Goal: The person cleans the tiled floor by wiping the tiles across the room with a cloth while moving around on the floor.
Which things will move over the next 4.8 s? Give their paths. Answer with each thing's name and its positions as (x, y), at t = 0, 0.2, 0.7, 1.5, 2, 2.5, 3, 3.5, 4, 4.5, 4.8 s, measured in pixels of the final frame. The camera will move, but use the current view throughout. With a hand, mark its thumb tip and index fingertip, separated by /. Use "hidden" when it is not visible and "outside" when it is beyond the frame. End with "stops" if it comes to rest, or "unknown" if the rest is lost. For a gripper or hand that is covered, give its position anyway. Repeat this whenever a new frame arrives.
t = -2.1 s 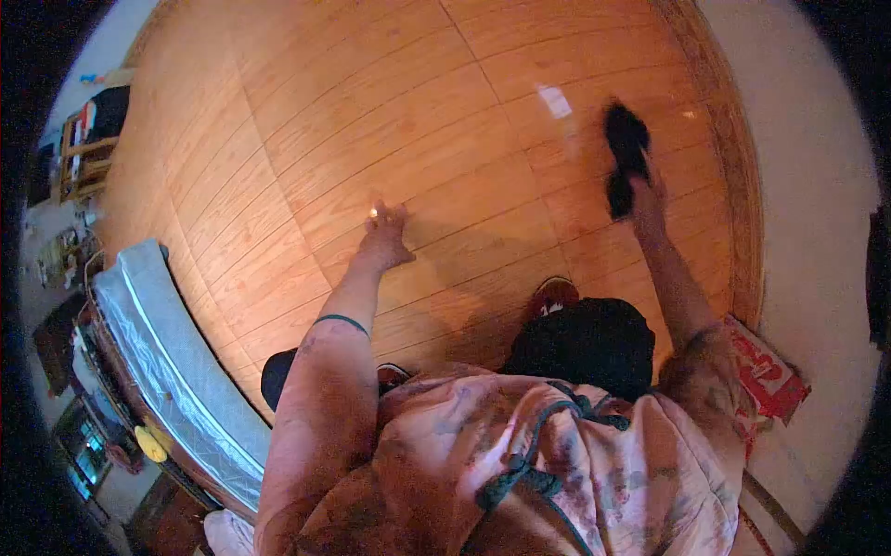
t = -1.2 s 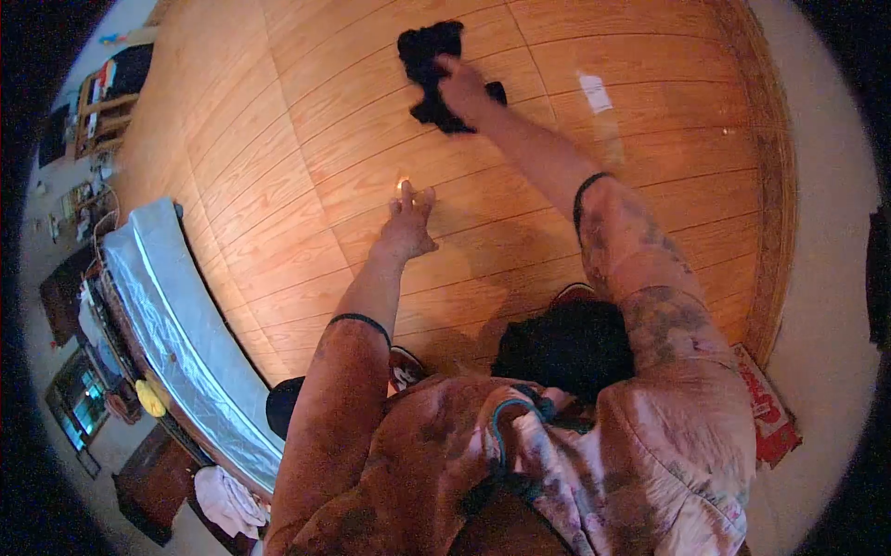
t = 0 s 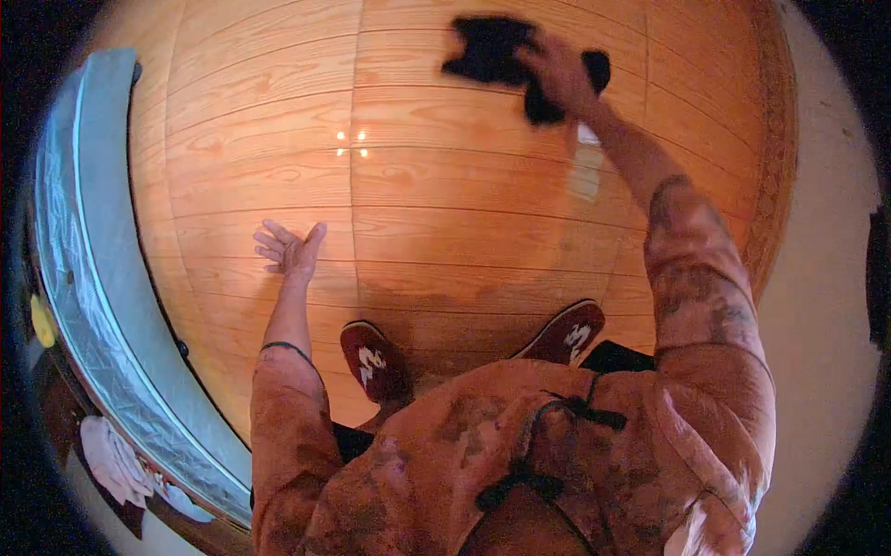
black cloth: (512, 58) (514, 15) (401, 309) (391, 11) (306, 212) outside (434, 291) outside (513, 281) (566, 55) (595, 47)
left hand: (324, 225)/(264, 224) (325, 225)/(265, 224) (321, 224)/(265, 223) (333, 240)/(261, 227) (332, 237)/(274, 219) unknown
right hand: (528, 67)/(523, 47) outside (416, 337)/(403, 323) (392, 5)/outside (333, 234)/(300, 222) outside (457, 304)/(435, 300) (526, 3)/outside (532, 303)/(519, 291) (583, 81)/(567, 55) (622, 62)/(602, 37)

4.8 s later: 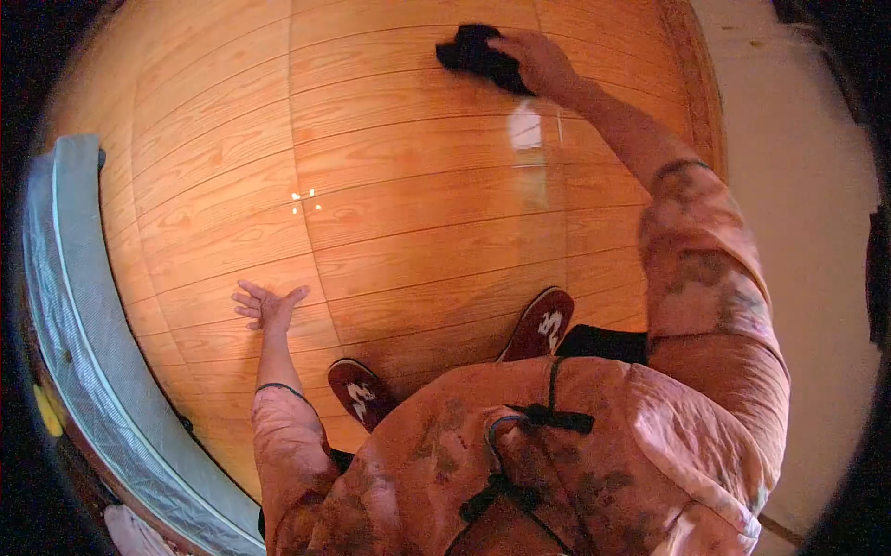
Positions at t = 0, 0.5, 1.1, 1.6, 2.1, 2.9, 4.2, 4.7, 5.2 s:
black cloth: (487, 57) (580, 261) (530, 25) (656, 222) (663, 212) (590, 32) (605, 123) (613, 82) (607, 296)
left hand: (306, 290)/(240, 285) (322, 238)/(264, 216) (447, 178)/(370, 135) (443, 180)/(370, 137) (440, 179)/(366, 139) (445, 181)/(367, 137) (533, 204)/(510, 133) (527, 200)/(510, 131) (404, 62)/(418, 18)
right hand: (514, 62)/(491, 47) (580, 295)/(574, 273) (532, 44)/(521, 25) (659, 244)/(669, 224) (639, 202)/(660, 202) (607, 41)/(604, 24) (577, 148)/(603, 123) (630, 95)/(629, 78) (593, 291)/(612, 295)

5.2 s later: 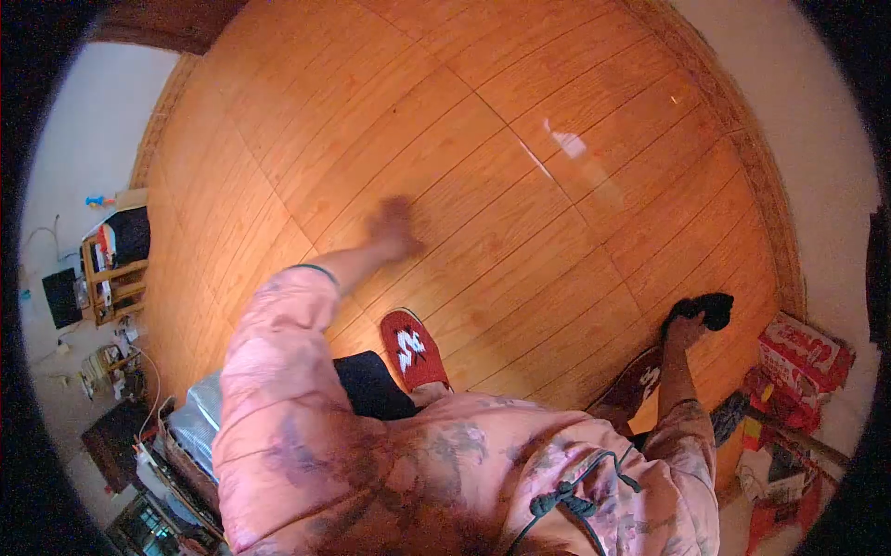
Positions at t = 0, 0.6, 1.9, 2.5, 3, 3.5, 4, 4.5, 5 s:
black cloth: (697, 311) (456, 138) hidden (658, 47) (379, 5) (646, 48) (449, 20) (454, 15) (499, 55)
left hand: (424, 250)/(405, 198) (346, 232)/(313, 179) (341, 211)/(321, 179) (349, 192)/(341, 193) (354, 199)/(340, 195) (364, 204)/(331, 186) (364, 195)/(334, 182) (364, 202)/(329, 181) (341, 233)/(294, 247)
right hand: (684, 314)/(703, 307) (450, 161)/(455, 138) (610, 311)/(605, 312) (621, 37)/(634, 40) (382, 13)/(378, 7) (631, 48)/(638, 37) (445, 47)/(438, 27) (464, 16)/(457, 3) (498, 81)/(498, 61)

